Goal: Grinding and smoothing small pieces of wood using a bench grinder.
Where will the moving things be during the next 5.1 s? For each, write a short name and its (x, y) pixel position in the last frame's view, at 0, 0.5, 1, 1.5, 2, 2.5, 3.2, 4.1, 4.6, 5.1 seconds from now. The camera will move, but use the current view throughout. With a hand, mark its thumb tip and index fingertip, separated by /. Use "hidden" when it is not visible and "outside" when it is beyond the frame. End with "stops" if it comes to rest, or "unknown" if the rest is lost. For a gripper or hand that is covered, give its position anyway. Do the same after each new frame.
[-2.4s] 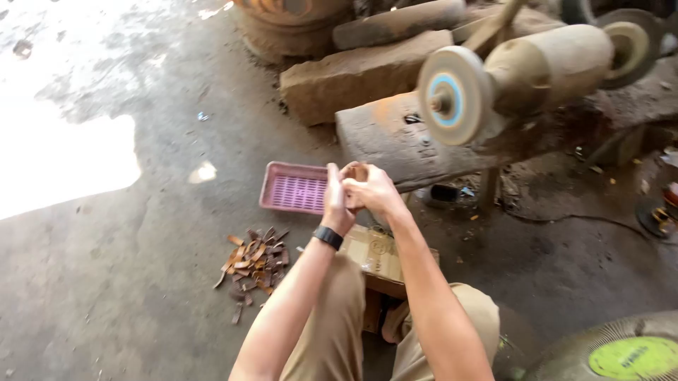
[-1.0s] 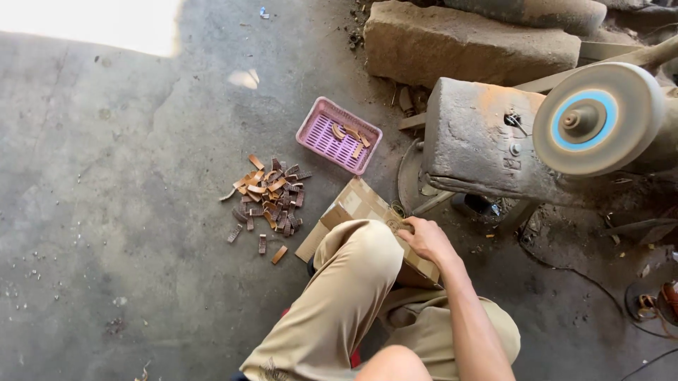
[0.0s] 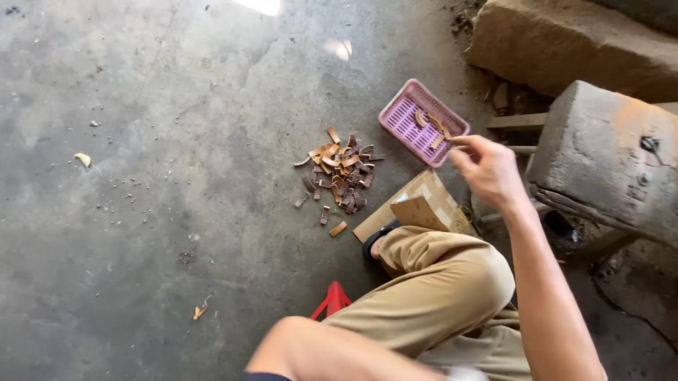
handful of brown curved wood pieces: hidden hidden (344, 167) (323, 170) (319, 187) (316, 198) (316, 185) (314, 181) (301, 187) (307, 173)
left hand: (430, 255)/(432, 248) (331, 182)/(333, 170) (351, 176)/(350, 172) (332, 171)/(326, 169) (334, 198)/(321, 192) (327, 207)/(321, 204) (318, 189)/(316, 187) (323, 188)/(315, 186) (309, 191)/(307, 192) (311, 180)/(309, 177)
right hand: (458, 149)/(458, 138) (390, 183)/(391, 166) (403, 163)/(400, 151) (402, 164)/(398, 153) (403, 172)/(401, 162) (409, 177)/(406, 167) (399, 187)/(398, 175) (397, 191)/(396, 181) (398, 188)/(396, 179) (398, 183)/(395, 174)

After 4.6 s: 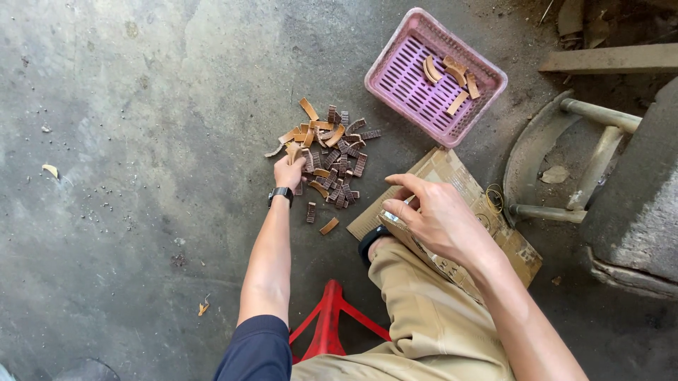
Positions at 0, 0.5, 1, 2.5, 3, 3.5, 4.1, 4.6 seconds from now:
handful of brown curved wood pieces: (293, 153) (297, 136) (313, 141) outside outside outside outside outside
left hand: (303, 158)/(302, 157) (304, 144)/(300, 140) (326, 143)/(327, 139) outside outside outside outside outside
right hand: (388, 206)/(389, 182) (383, 213)/(382, 187) (423, 189)/(428, 166) outside outside outside outside outside

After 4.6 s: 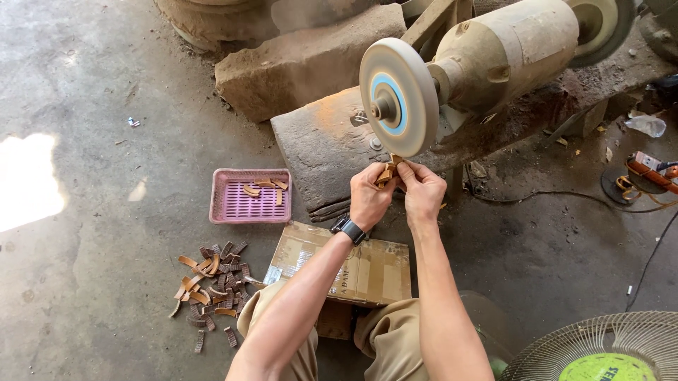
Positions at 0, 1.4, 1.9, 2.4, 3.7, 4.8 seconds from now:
left hand: (396, 177)/(390, 172) (401, 177)/(397, 171) (402, 178)/(397, 171) (400, 178)/(395, 171) (392, 178)/(389, 178) (383, 170)/(377, 167)

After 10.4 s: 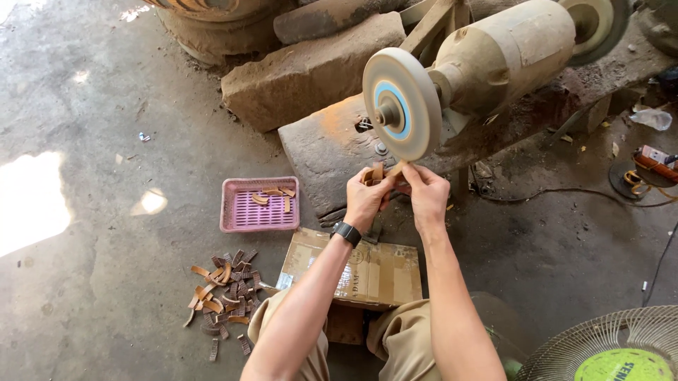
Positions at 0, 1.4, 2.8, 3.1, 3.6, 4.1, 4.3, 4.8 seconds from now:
handful of brown curved wood pieces: (380, 173) (400, 177) stops
left hand: (392, 177)/(387, 179) (408, 187)/(402, 180) (405, 181)/(398, 172) stops

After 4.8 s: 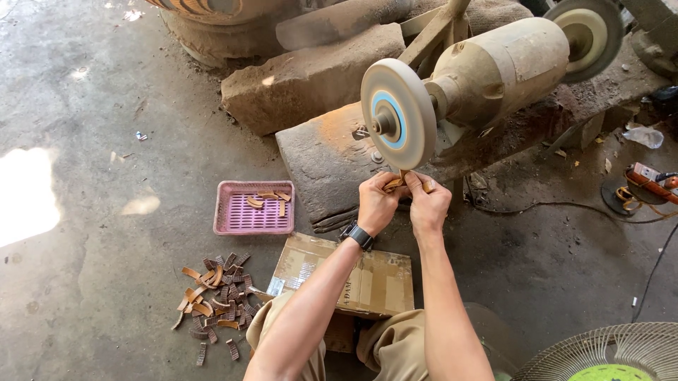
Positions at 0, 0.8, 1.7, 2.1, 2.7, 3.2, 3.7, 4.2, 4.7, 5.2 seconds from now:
handful of brown curved wood pieces: (398, 181) (397, 179) (400, 190) (395, 179) (392, 179) (380, 180) (389, 179) stops
left hand: (406, 187)/(401, 178) (405, 186)/(400, 178) (388, 194)/(387, 190) (398, 187)/(393, 181) (410, 176)/(411, 180) (383, 183)/(375, 177) (399, 181)/(393, 183) stops
right hand: (409, 173)/(407, 170) (405, 173)/(404, 169) (397, 182)/(393, 180) (414, 174)/(412, 172) (435, 173)/(435, 171) (400, 175)/(398, 173) (413, 178)/(407, 168) stops

